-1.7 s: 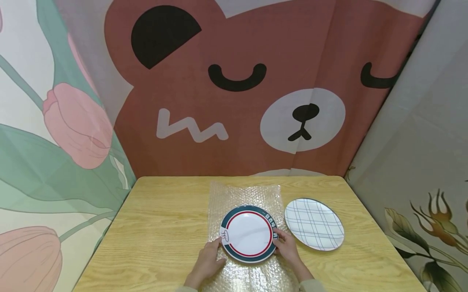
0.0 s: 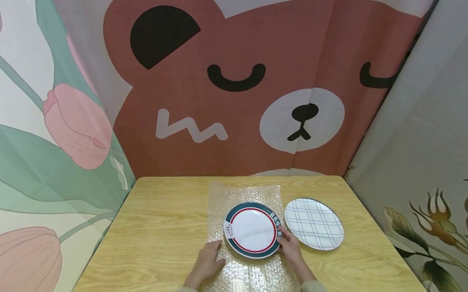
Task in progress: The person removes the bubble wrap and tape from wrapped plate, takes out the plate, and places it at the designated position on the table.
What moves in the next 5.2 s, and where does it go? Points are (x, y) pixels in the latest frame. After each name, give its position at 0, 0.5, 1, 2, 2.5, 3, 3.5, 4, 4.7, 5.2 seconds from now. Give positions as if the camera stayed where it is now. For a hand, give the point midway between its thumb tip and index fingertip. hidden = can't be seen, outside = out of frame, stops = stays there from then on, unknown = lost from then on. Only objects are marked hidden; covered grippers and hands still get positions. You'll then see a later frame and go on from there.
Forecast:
white plate with teal and red rim: (253, 230) (255, 229) (258, 227) (263, 225) (266, 225) (270, 223) (273, 223) (277, 221) (284, 221) (290, 221)
right hand: (281, 234) (284, 233) (286, 232) (289, 229) (295, 231) (298, 230) (301, 230) (305, 230) (312, 231) (317, 230)

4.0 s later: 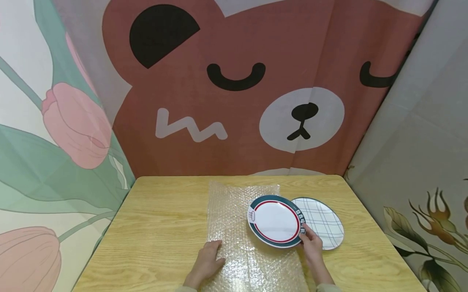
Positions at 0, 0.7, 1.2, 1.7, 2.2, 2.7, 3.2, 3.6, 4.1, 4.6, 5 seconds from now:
white plate with teal and red rim: (276, 221) (283, 220) (289, 220) (292, 221) (297, 221) (302, 221) (307, 222) (312, 222) (315, 222) stops
right hand: (304, 230) (312, 230) (316, 230) (320, 232) (326, 234) (332, 235) (336, 237) (341, 238) (344, 239) stops

